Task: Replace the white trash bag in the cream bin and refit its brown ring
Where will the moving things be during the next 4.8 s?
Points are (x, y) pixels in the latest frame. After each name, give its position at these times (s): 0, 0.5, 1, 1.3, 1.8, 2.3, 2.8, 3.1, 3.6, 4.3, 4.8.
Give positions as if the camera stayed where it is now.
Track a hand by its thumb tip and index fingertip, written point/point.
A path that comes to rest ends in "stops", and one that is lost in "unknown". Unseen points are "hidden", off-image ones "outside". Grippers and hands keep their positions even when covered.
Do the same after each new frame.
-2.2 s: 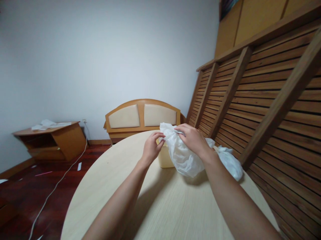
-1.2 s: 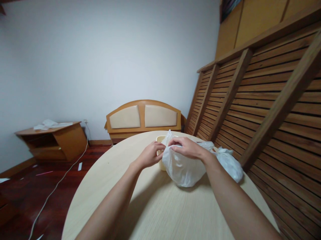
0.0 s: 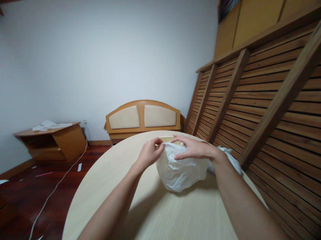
open white plastic trash bag: (179, 170) (175, 168) (178, 170) (178, 168) (175, 174) (171, 171) (174, 167) (172, 172) (173, 175) (169, 178) (169, 178)
left hand: (164, 144)/(164, 147) (157, 139)/(156, 142) (155, 137)/(154, 141) (152, 137)/(152, 141) (153, 140)/(152, 141) (149, 138)/(145, 136) (149, 136)/(148, 134) (171, 160)/(172, 153) (155, 142)/(155, 144) (156, 150)/(154, 148) (156, 147)/(156, 142)
right hand: (174, 159)/(171, 143) (179, 164)/(170, 137) (179, 148)/(174, 145) (176, 141)/(176, 146) (175, 142)/(178, 145) (185, 147)/(183, 144) (184, 135)/(185, 132) (180, 134)/(179, 132) (178, 144)/(177, 140) (173, 146)/(174, 146) (174, 145)/(176, 144)

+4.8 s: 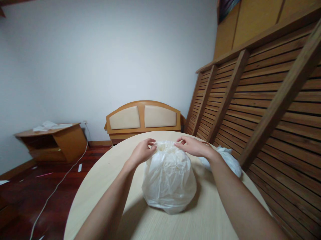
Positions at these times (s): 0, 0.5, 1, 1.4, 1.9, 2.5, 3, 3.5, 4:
open white plastic trash bag: (169, 178) (170, 179) (168, 180) (169, 184) (170, 185) (166, 165) (153, 166) (159, 160) (161, 167)
left hand: (156, 147)/(156, 143) (153, 145)/(153, 146) (156, 145)/(155, 146) (153, 148)/(153, 150) (153, 148)/(154, 151) (149, 136)/(148, 138) (139, 137)/(139, 140) (140, 137)/(140, 140) (144, 139)/(144, 143)
right hand: (174, 145)/(176, 144) (178, 144)/(177, 142) (173, 147)/(172, 146) (173, 146)/(172, 145) (172, 147)/(174, 151) (171, 138)/(172, 133) (167, 156)/(167, 146) (181, 147)/(178, 148) (165, 157)/(161, 149)

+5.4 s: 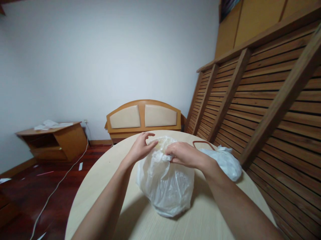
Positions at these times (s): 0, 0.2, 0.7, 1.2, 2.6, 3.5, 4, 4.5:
open white plastic trash bag: (166, 179) (166, 178) (167, 175) (167, 175) (164, 173) (160, 172) (163, 171) (164, 175)
small cream bin: (161, 153) (161, 158) (160, 161) (160, 162) (164, 159) (162, 161) (162, 161) (165, 163)
left hand: (157, 141)/(155, 136) (163, 150)/(162, 146) (161, 159)/(161, 154) (161, 159)/(164, 153) (156, 158)/(162, 157) (163, 160)/(163, 158) (161, 160)/(158, 160) (160, 172)/(159, 171)
right hand: (170, 159)/(170, 162) (172, 157)/(171, 159) (167, 159)/(163, 155) (166, 159)/(165, 156) (177, 165)/(171, 143) (175, 155)/(170, 148) (167, 161)/(170, 156) (171, 172)/(174, 170)

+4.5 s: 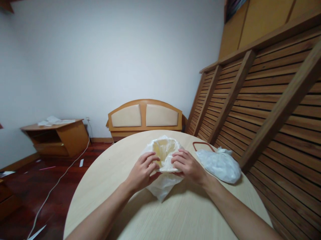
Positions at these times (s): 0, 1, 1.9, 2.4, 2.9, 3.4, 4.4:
open white plastic trash bag: (164, 173) (162, 168) (164, 169) (165, 176) (166, 176) (165, 178) (168, 177)
left hand: (160, 170)/(158, 169) (165, 179)/(164, 181) (164, 180)/(164, 181) (162, 174)/(163, 175) stops
right hand: (170, 170)/(173, 169) (166, 176)/(170, 177) (162, 167)/(160, 162) (162, 163)/(162, 164) (164, 159)/(161, 159) (163, 171)/(163, 174) (170, 146)/(167, 147)

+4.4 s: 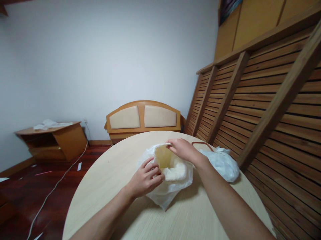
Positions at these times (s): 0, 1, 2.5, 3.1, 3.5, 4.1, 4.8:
open white plastic trash bag: (168, 178) (167, 178) (161, 174) (159, 171) (160, 172) (161, 172) (163, 178)
small cream bin: (168, 165) (167, 165) (159, 162) (159, 165) (158, 166) (159, 167) (160, 168)
left hand: (162, 177)/(163, 177) (154, 177)/(148, 149) (151, 163)/(155, 157) (155, 167)/(154, 162) (154, 168)/(151, 164) (150, 165)/(155, 158) (159, 170)/(159, 168)
right hand: (169, 147)/(165, 148) (171, 145)/(166, 147) (165, 144)/(161, 141) (160, 172)/(173, 146) (165, 169)/(170, 146) (166, 169)/(164, 158) (164, 175)/(160, 165)

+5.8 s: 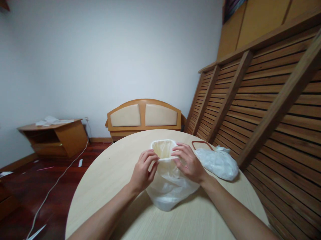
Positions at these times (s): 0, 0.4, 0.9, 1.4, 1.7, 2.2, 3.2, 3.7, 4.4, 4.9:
open white plastic trash bag: (169, 177) (169, 178) (169, 179) (173, 185) (173, 185) (171, 186) (166, 184) (164, 184) stops
left hand: (157, 163)/(160, 160) (159, 162)/(161, 161) (161, 164)/(164, 161) (163, 170)/(166, 161) (161, 167)/(164, 162) (161, 166)/(164, 164) (159, 164)/(162, 159) stops
right hand: (174, 159)/(171, 157) (173, 163)/(171, 159) (169, 166)/(168, 162) (169, 167)/(168, 164) (175, 163)/(170, 157) (171, 166)/(169, 162) (174, 163)/(172, 160) (173, 165)/(170, 162) (171, 163)/(170, 162) (174, 161)/(171, 158)

